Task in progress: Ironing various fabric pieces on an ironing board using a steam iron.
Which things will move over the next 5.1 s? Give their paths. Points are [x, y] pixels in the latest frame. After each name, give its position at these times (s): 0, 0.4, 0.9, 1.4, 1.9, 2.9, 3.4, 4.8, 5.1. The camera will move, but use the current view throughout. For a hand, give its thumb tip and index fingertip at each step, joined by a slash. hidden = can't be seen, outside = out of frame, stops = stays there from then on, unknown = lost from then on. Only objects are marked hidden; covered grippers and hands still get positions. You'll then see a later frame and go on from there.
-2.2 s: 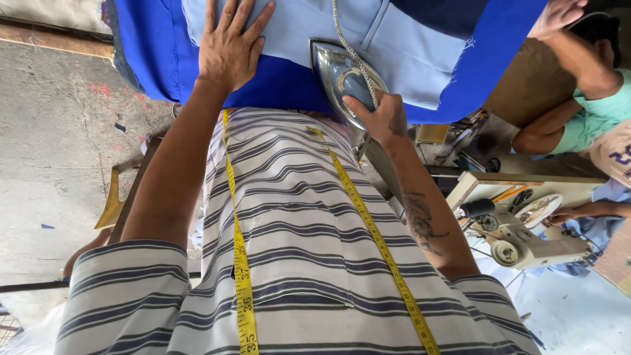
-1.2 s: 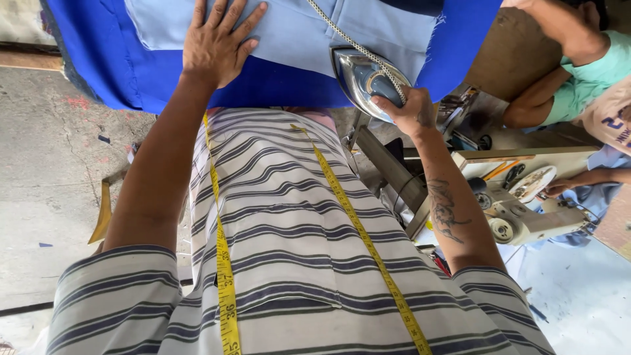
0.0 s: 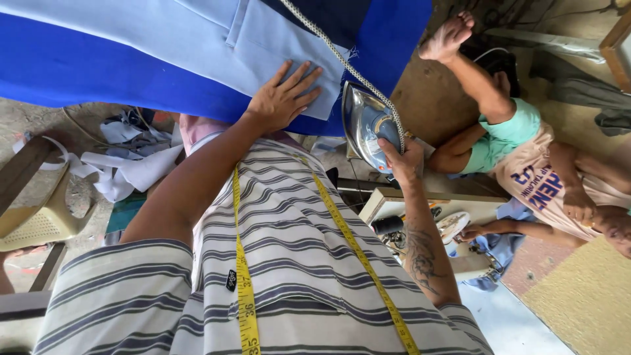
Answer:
steam iron: [372, 126] [367, 134] [354, 138] [330, 132] [330, 122] [278, 105] [265, 93] [178, 68] [161, 60]
left hand: [310, 108]/[327, 86] [313, 105]/[328, 77] [310, 105]/[324, 77] [272, 86]/[274, 52] [266, 82]/[271, 50] [228, 59]/[213, 10] [187, 37]/outside [102, 8]/outside outside
right hand: [380, 139]/[390, 158] [373, 149]/[381, 159] [355, 158]/[365, 162] [332, 156]/[336, 148] [329, 144]/[334, 141] [277, 136]/[294, 133] [264, 120]/[278, 113] [172, 104]/[198, 95] [156, 98]/[185, 89]

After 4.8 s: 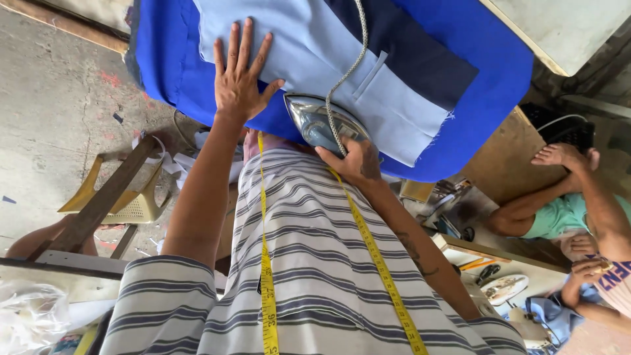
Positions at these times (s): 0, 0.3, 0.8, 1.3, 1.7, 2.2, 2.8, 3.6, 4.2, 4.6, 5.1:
steam iron: [324, 123] [316, 116] [313, 110] [333, 127] [288, 109] [257, 93] [260, 90] [275, 74] [309, 89] [422, 135] [358, 145]
left hand: [287, 79]/[269, 31] [278, 67]/[261, 20] [246, 43]/[232, 4] [241, 44]/[230, 6] [203, 52]/[182, 56] [208, 50]/[185, 62] [186, 53]/[184, 63] [219, 54]/[185, 62] [219, 53]/[185, 61] [223, 52]/[192, 56] [304, 86]/[305, 53]
right hand: [318, 149]/[329, 142] [309, 144]/[322, 137] [304, 134]/[321, 131] [329, 143]/[342, 143] [290, 137]/[305, 134] [248, 120]/[283, 128] [246, 114]/[280, 121] [266, 92]/[286, 98] [310, 106]/[323, 103] [424, 148]/[417, 168] [358, 166]/[369, 169]

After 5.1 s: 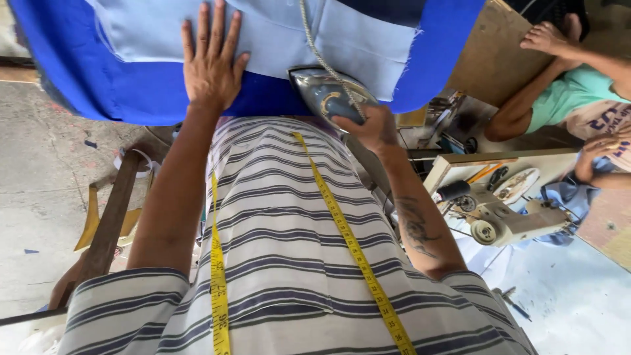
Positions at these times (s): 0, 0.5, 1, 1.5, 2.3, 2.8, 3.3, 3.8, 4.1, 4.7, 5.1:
steam iron: [333, 96] [401, 101] [418, 92] [394, 115] [386, 118] [390, 124] [396, 116] [392, 115] [383, 119] [328, 115] [355, 122]
light blue and navy fabric panel with welt pocket: [271, 35] [271, 35] [261, 37] [203, 41] [197, 28] stops
left hand: [252, 50]/[239, 11] [240, 53]/[226, 15] [113, 29]/[105, 52] [57, 70]/[35, 76] [328, 97]/[337, 73] [332, 90]/[343, 66] [339, 90]/[347, 57] [340, 95]/[346, 61] [305, 75]/[306, 45] [267, 90]/[239, 88] [263, 88]/[239, 88]
right hand: [340, 118]/[353, 116] [406, 114]/[413, 105] [426, 110]/[428, 101] [396, 135]/[402, 128] [393, 138]/[404, 142] [388, 141]/[422, 151] [394, 134]/[421, 147] [394, 135]/[420, 145] [392, 138]/[397, 133] [327, 137]/[358, 142] [357, 137]/[387, 147]

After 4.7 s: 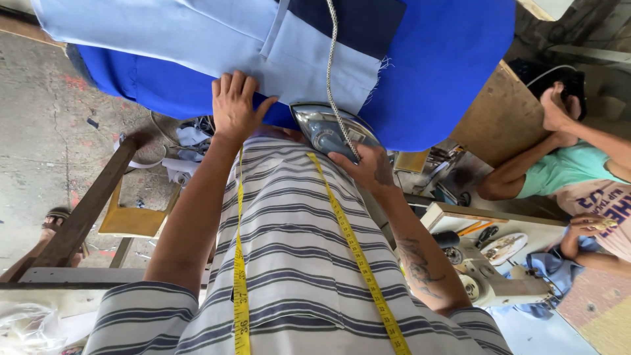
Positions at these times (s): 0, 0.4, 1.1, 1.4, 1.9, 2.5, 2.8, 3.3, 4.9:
steam iron: [333, 133] [357, 145] [358, 127] [344, 109] [415, 58] [463, 49] [467, 51] [472, 48] [472, 48]
light blue and navy fabric panel with welt pocket: [227, 35] [227, 35] [227, 35] [227, 35] [227, 35] [227, 35] [228, 15] [232, 26] outside
left hand: [278, 100]/[252, 93] [275, 99]/[252, 92] [322, 114]/[341, 108] [307, 106]/[332, 99] [147, 59]/[147, 52] [63, 45]/[74, 53] [58, 32]/[69, 44] [29, 41]/[34, 50] [143, 183]/[146, 176]
right hand: [328, 155]/[357, 166] [356, 161]/[384, 177] [378, 125]/[383, 159] [371, 108]/[373, 142] [456, 67]/[454, 67] [492, 79]/[477, 60] [492, 85]/[476, 64] [358, 127]/[344, 130] outside

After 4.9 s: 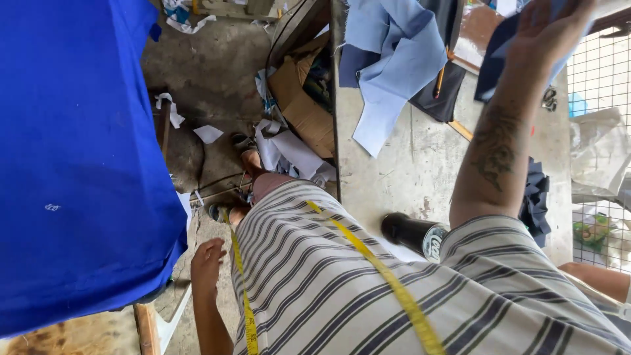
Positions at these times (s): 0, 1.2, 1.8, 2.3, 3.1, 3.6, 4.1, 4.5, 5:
light blue and navy fabric panel with welt pocket: [513, 49] [367, 83] hidden hidden hidden hidden hidden hidden hidden
light blue and navy fabric panel: [394, 64] [251, 154] [68, 238] outside [83, 181] [79, 220] outside outside [100, 190]
left hand: [219, 241]/[222, 238] [195, 169]/[172, 150] outside outside [127, 262]/[109, 270] outside outside outside [33, 331]/[40, 325]
right hand: outside [214, 161]/[214, 153] [114, 105]/[109, 103] outside [66, 21]/[80, 14] [66, 46]/[47, 41] outside unknown

